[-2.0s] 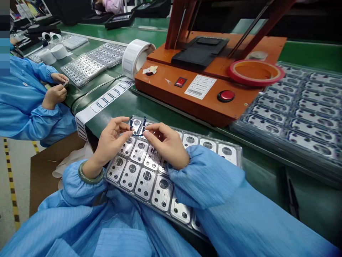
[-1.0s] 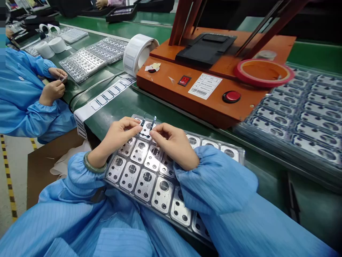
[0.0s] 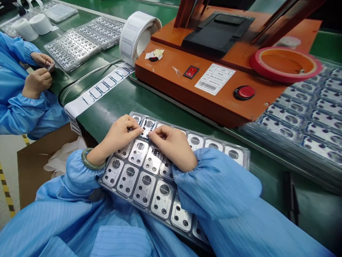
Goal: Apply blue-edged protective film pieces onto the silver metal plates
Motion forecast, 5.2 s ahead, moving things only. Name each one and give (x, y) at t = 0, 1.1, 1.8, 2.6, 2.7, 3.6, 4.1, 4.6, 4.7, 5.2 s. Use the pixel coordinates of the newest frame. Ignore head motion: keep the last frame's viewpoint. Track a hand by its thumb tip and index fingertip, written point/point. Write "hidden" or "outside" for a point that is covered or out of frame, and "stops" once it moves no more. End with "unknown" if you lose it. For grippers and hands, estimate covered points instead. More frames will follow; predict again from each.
silver metal plate with holes: (148, 128) (148, 128) (148, 128) (148, 128) (148, 128) (148, 128) (146, 125) (148, 122) (149, 122) (143, 129)
left hand: (142, 129)/(141, 132) (142, 129)/(141, 132) (142, 129)/(141, 132) (139, 132)/(141, 131) (139, 132)/(140, 131) (139, 132)/(139, 131) (136, 128)/(138, 128) (131, 143)/(131, 128) (134, 146)/(122, 121) (137, 141)/(136, 152)
right hand: (151, 133)/(152, 140) (150, 133)/(151, 139) (151, 133)/(151, 139) (150, 136)/(151, 140) (150, 136)/(151, 141) (148, 136)/(149, 138) (147, 133)/(150, 134) (148, 139)/(155, 139) (149, 142)/(155, 141) (146, 146)/(152, 148)

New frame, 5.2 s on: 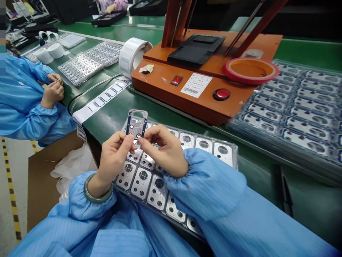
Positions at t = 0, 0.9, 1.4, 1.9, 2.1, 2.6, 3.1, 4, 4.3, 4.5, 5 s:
blue-edged film piece: (136, 127) (130, 133) (128, 135) (126, 139) (126, 140) (125, 142) (126, 139) (128, 141) (128, 141) (130, 142) (135, 153)
silver metal plate with holes: (136, 126) (130, 132) (128, 135) (126, 139) (126, 140) (125, 142) (126, 139) (128, 141) (127, 141) (129, 142) (135, 152)
left hand: (132, 136)/(132, 146) (122, 133)/(127, 128) (119, 132)/(124, 131) (117, 133)/(121, 132) (115, 134)/(119, 129) (114, 134)/(120, 131) (117, 133)/(121, 130) (119, 130)/(123, 132) (119, 130)/(123, 132) (121, 131)/(125, 132) (130, 139)/(132, 144)
right hand: (139, 139)/(144, 140) (136, 145)/(139, 147) (135, 146)/(137, 148) (134, 149)/(135, 151) (134, 150)/(135, 152) (133, 152)/(132, 154) (133, 150)/(134, 152) (140, 140)/(137, 143) (133, 143)/(135, 150) (133, 145)/(138, 153) (138, 140)/(142, 151)

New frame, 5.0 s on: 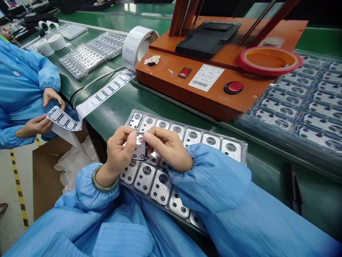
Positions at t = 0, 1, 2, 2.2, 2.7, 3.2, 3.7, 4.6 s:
blue-edged film piece: (140, 148) (135, 145) hidden hidden (134, 133) (146, 126) (148, 123) (148, 123)
silver metal plate with holes: (139, 147) (135, 145) hidden hidden (134, 133) (147, 126) stops
left hand: (135, 133)/(137, 139) (131, 133)/(136, 137) (143, 141)/(150, 129) (144, 141)/(151, 129) (140, 133)/(147, 123) (129, 128)/(131, 114) (126, 124)/(129, 117) (99, 103)/(89, 99)
right hand: (143, 134)/(148, 146) (138, 144)/(142, 149) (140, 150)/(142, 158) (139, 150)/(143, 159) (138, 144)/(139, 147) (151, 127)/(152, 136) (151, 123)/(154, 131) (148, 127)/(152, 136)

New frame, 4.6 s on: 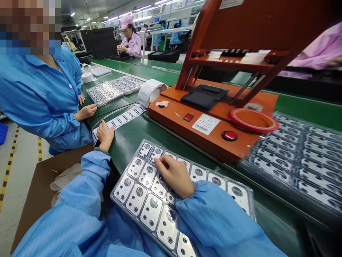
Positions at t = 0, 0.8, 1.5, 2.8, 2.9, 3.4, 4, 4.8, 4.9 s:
blue-edged film piece: hidden (94, 133) (121, 135) (156, 155) (157, 153) (157, 153) (172, 161) stops
left hand: (112, 127)/(104, 122) (109, 126)/(105, 123) (123, 133)/(123, 132) (148, 150)/(145, 141) (148, 150)/(145, 140) (151, 153)/(149, 154) (167, 161)/(164, 163) (166, 163)/(163, 166) (166, 163)/(163, 166)
right hand: (156, 158)/(159, 167) (154, 161)/(155, 168) (154, 161)/(156, 167) (163, 159)/(162, 162) (164, 158)/(163, 162) (162, 158)/(160, 161) (173, 163)/(175, 169) (173, 165)/(173, 173) (173, 165)/(173, 173)

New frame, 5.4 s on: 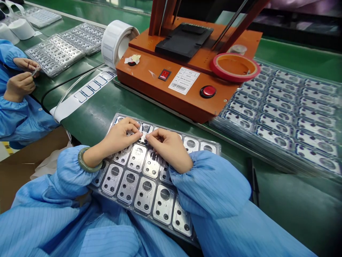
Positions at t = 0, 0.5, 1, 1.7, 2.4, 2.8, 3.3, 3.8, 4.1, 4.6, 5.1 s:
left hand: (140, 133)/(138, 137) (141, 134)/(139, 137) (140, 134)/(138, 137) (138, 135)/(138, 137) (137, 136)/(137, 136) (137, 136)/(137, 136) (137, 136)/(138, 135) (137, 137)/(138, 136) (136, 137)/(138, 136) (135, 136)/(137, 135) (133, 129)/(136, 128)
right hand: (147, 135)/(149, 143) (147, 136)/(148, 143) (148, 136)/(147, 142) (148, 137)/(146, 143) (149, 138)/(147, 143) (149, 139)/(148, 143) (150, 139)/(149, 143) (146, 139)/(149, 142) (143, 141)/(149, 142) (143, 140)/(148, 140) (146, 132)/(150, 131)

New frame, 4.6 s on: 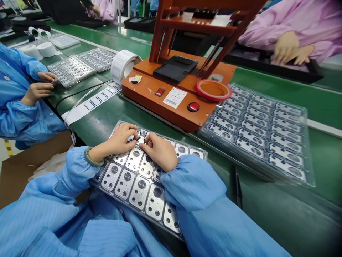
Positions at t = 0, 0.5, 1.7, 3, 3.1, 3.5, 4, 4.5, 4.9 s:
blue-edged film piece: (142, 136) (143, 135) (145, 128) (140, 132) (140, 133) (138, 134) (136, 135) stops
silver metal plate with holes: (142, 137) (143, 135) (145, 127) (140, 132) (140, 132) (138, 134) (136, 135) (134, 137) (133, 136)
left hand: (135, 141)/(137, 139) (134, 134)/(136, 133) (140, 131)/(140, 131) (137, 130)/(134, 135) (136, 129)/(136, 133) (133, 127)/(139, 131) (133, 126)/(135, 134) stops
right hand: (142, 144)/(146, 144) (144, 137)/(147, 137) (146, 138)/(148, 137) (142, 142)/(144, 143) (142, 142)/(144, 143) (142, 143)/(143, 144) (140, 145)/(140, 145) stops

